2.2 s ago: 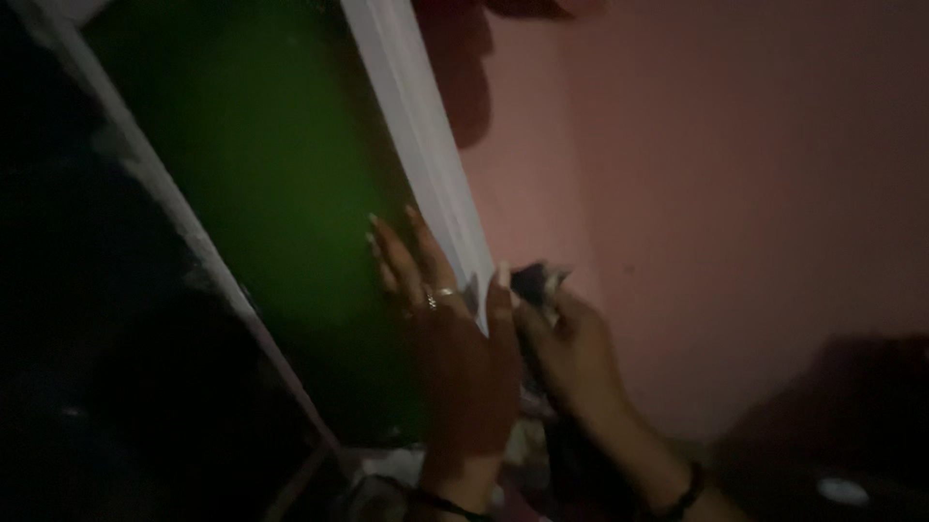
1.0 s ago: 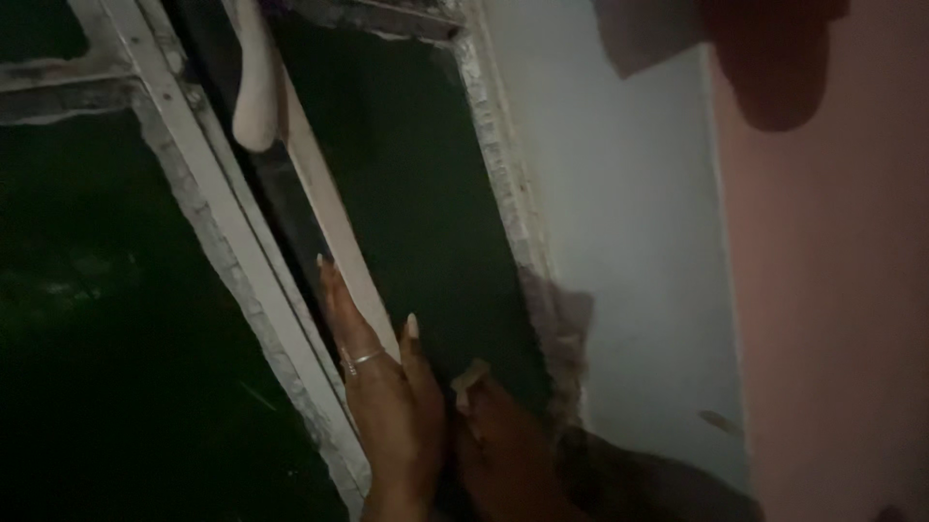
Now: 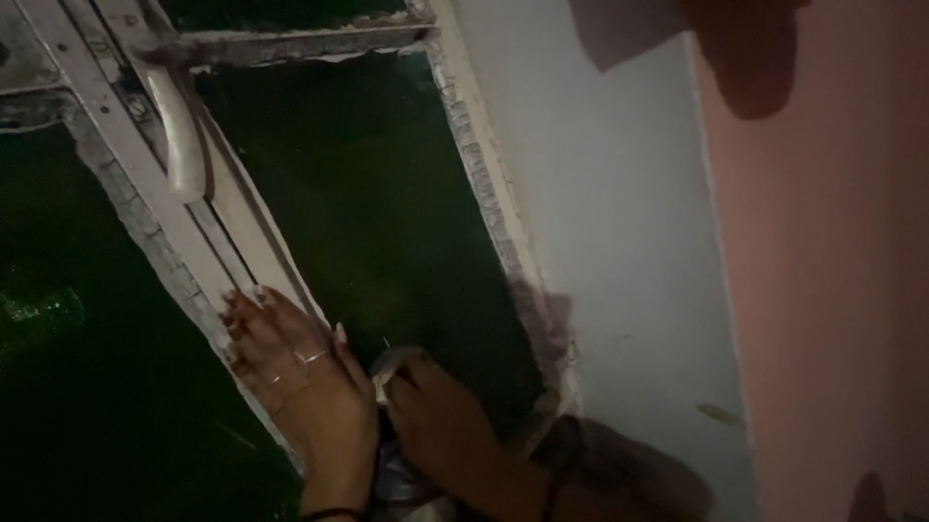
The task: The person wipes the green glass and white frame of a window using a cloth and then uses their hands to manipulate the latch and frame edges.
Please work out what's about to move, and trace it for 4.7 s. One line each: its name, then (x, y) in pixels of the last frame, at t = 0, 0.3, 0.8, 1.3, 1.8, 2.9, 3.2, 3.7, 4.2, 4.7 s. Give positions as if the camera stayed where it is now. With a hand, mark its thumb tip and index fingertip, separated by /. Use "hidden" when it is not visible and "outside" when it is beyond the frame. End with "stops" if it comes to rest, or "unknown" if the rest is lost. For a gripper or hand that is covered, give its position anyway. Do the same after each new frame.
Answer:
dark floral cloth: (395, 435) (394, 425) (389, 244) (394, 277) (374, 258) (372, 251) (355, 212) (382, 237) (417, 359) (409, 398)
white-framed green glass window sash: (363, 203) (338, 176) stops
left hand: (336, 333)/(266, 293) (332, 331)/(272, 289) (334, 318)/(271, 282) (301, 295)/(223, 245) (308, 285)/(226, 240) (352, 295)/(228, 248) (363, 309)/(253, 253) (327, 310)/(220, 251) (286, 249)/(167, 201) (268, 257)/(177, 192)
right hand: (393, 408)/(393, 390) (398, 398)/(396, 382) (343, 289)/(366, 251) (369, 333)/(394, 311) (372, 320)/(377, 321) (371, 290)/(369, 284) (360, 268)/(354, 253) (390, 246)/(389, 244) (395, 316)/(391, 305) (394, 362)/(374, 344)

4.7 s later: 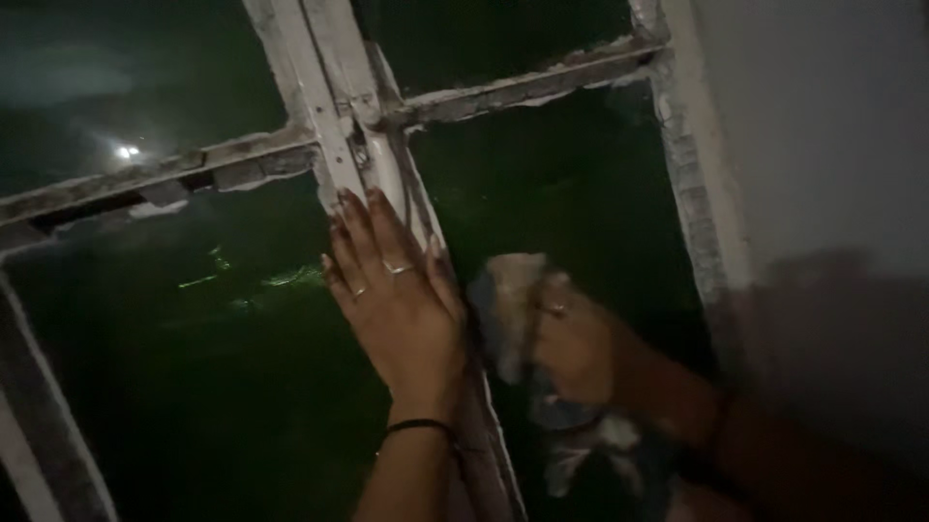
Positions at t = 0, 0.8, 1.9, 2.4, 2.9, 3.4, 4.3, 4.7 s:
dark floral cloth: (559, 399) (605, 273) (539, 338) (526, 325) (486, 333) (499, 337) (571, 302) (646, 274)
left hand: (430, 244)/(368, 190) (430, 258)/(366, 213) (413, 265)/(381, 206) (394, 259)/(371, 197) (396, 263)/(351, 203) (394, 276)/(347, 199) (429, 256)/(350, 209) (464, 233)/(421, 168)
right hand: (545, 359)/(525, 339) (531, 140)/(520, 117) (466, 281)/(465, 267) (452, 255)/(443, 234) (492, 370)/(484, 349) (448, 262)/(441, 244) (527, 224)/(520, 202) (606, 308)/(616, 295)

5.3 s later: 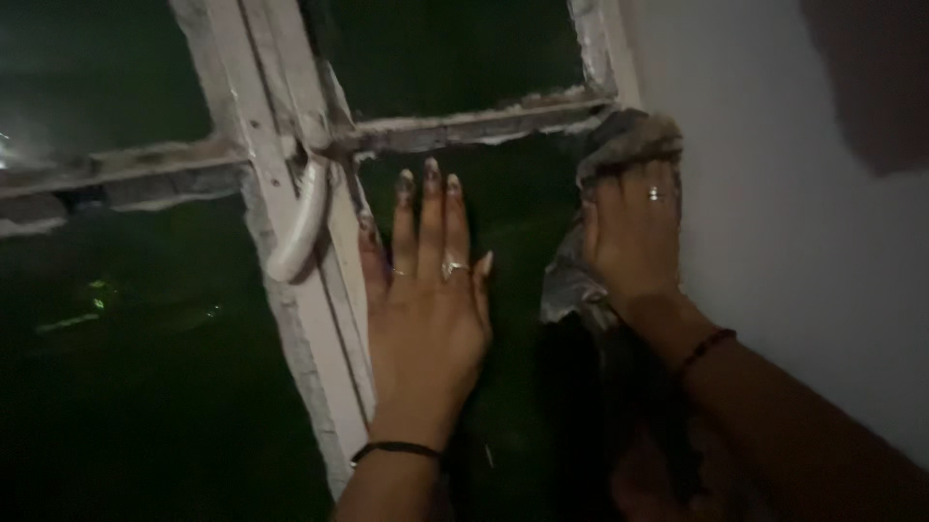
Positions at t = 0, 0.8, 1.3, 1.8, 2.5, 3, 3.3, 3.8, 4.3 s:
dark floral cloth: (598, 304) (627, 407) (632, 403) (582, 366) (579, 333) (575, 307) (572, 313) (598, 390) (602, 403)
left hand: (487, 256)/(451, 183) (498, 262)/(469, 187) (522, 287)/(497, 203) (526, 287)/(487, 214) (511, 274)/(485, 214) (514, 281)/(495, 220) (515, 283)/(496, 225) (523, 263)/(502, 205) (519, 273)/(499, 215)
right hand: (589, 202)/(595, 183) (641, 404)/(638, 380) (637, 405)/(635, 377) (592, 320)/(600, 307) (580, 234)/(585, 215) (579, 210)/(586, 191) (578, 206)/(585, 195) (605, 311)/(610, 295) (607, 364)/(608, 344)

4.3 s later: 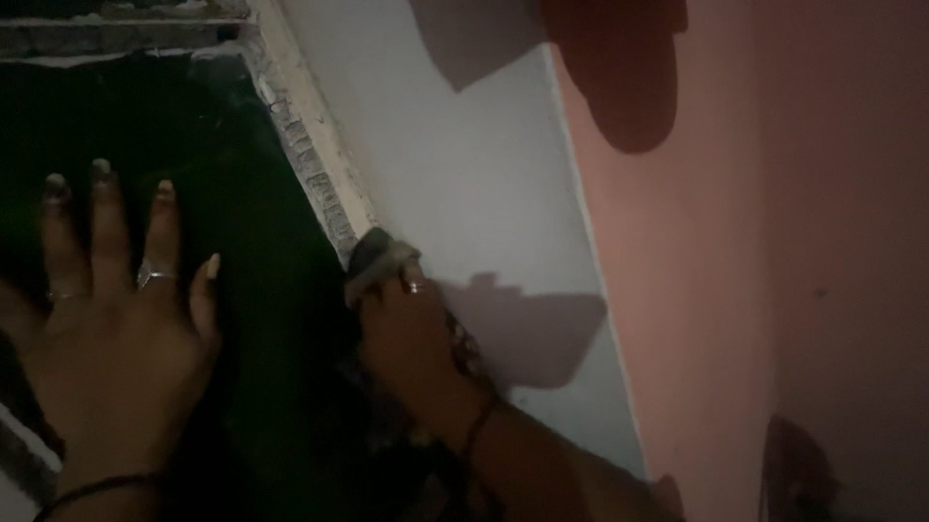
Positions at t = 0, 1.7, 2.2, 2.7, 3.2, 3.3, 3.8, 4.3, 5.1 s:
dark floral cloth: (377, 355) (400, 348) (375, 339) (385, 354) (412, 388) (413, 387) (376, 478) (325, 471) (313, 450)
left hand: (205, 264)/(158, 197) (219, 269)/(171, 194) (198, 247)/(132, 157) (208, 246)/(149, 162) (199, 249)/(138, 167) (202, 253)/(142, 172) (207, 254)/(142, 178) (203, 270)/(135, 198) (226, 268)/(163, 198)
right hand: (374, 317)/(372, 297) (389, 351)/(391, 339) (366, 303)/(367, 287) (381, 296)/(393, 292) (410, 366)/(413, 348) (409, 351)/(412, 329) (360, 413)/(376, 369) (280, 502)/(282, 448) (293, 444)/(279, 410)

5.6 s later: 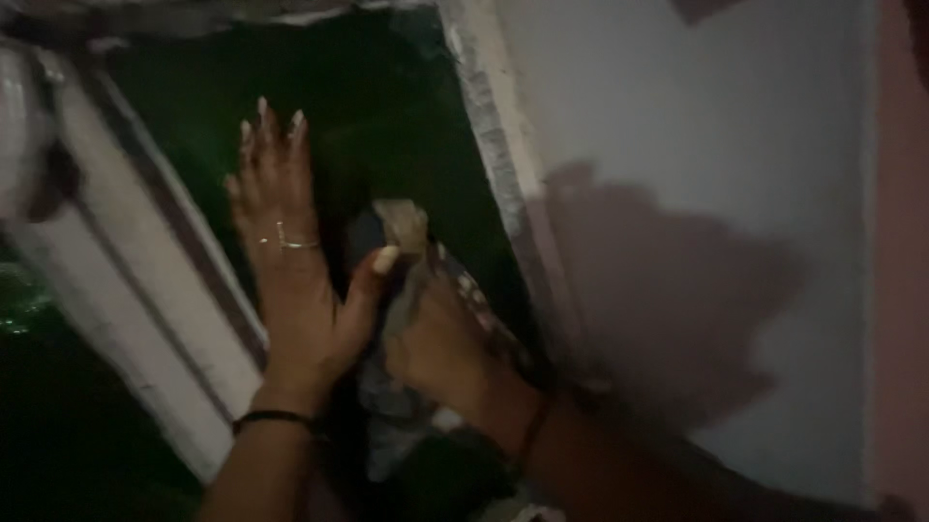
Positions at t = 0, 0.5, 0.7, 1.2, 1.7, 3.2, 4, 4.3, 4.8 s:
dark floral cloth: (395, 341) (398, 300) (351, 328) (375, 261) (284, 316) (174, 373) (115, 424) (125, 447) (74, 413)
left hand: (388, 237)/(288, 125) (296, 237)/(227, 155) (281, 244)/(195, 166) (252, 232)/(142, 158) (176, 248)/(94, 172) (213, 276)/(139, 196) (197, 299)/(138, 199) (236, 350)/(166, 257) (169, 273)/(72, 174)
right hand: (388, 321)/(372, 276) (373, 229)/(375, 176) (342, 306)/(334, 228) (380, 226)/(365, 187) (278, 320)/(278, 243) (219, 147)/(162, 49) (216, 133)/(146, 45) (222, 172)/(179, 84) (237, 193)/(164, 91)

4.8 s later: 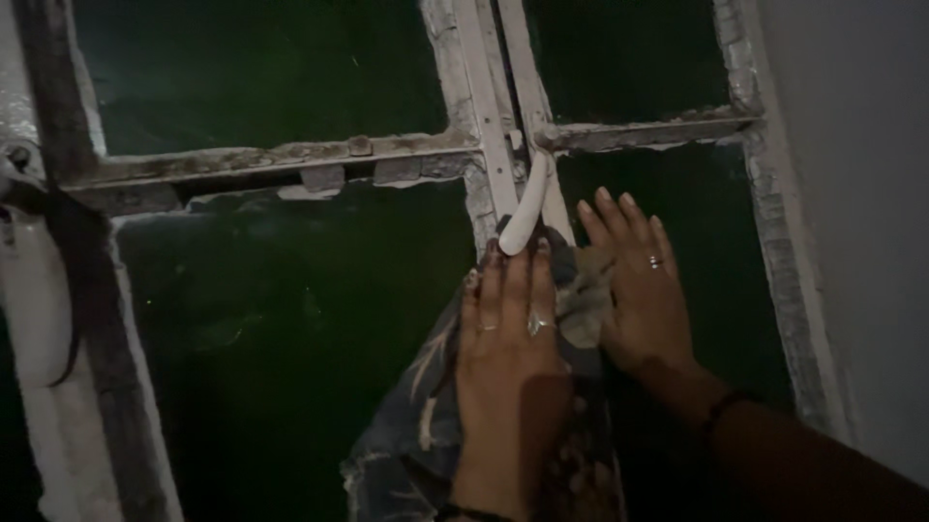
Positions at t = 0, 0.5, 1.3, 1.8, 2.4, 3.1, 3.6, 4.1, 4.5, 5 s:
dark floral cloth: (464, 399) (459, 399) (534, 313) (514, 287) (549, 320) (591, 338) (653, 335) (633, 351) (633, 346) (666, 369)
white window latch handle: (530, 203) (530, 203) (530, 203) (530, 203) (530, 203) (530, 203) (559, 202) (548, 221) (553, 216) (568, 208)
left hand: (548, 324)/(538, 244) (556, 355)/(549, 282) (547, 321)/(574, 260) (540, 263)/(568, 208) (560, 254)/(583, 204) (551, 244)/(511, 198) (569, 256)/(533, 235) (520, 253)/(529, 255) (522, 246)/(535, 251) (529, 251)/(537, 253)
right hand: (595, 280)/(587, 203) (587, 258)/(593, 196) (592, 294)/(604, 222) (605, 297)/(616, 246) (675, 264)/(667, 229) (621, 217)/(643, 184) (642, 210)/(645, 148) (595, 248)/(579, 210) (592, 233)/(579, 204) (611, 251)/(597, 216)

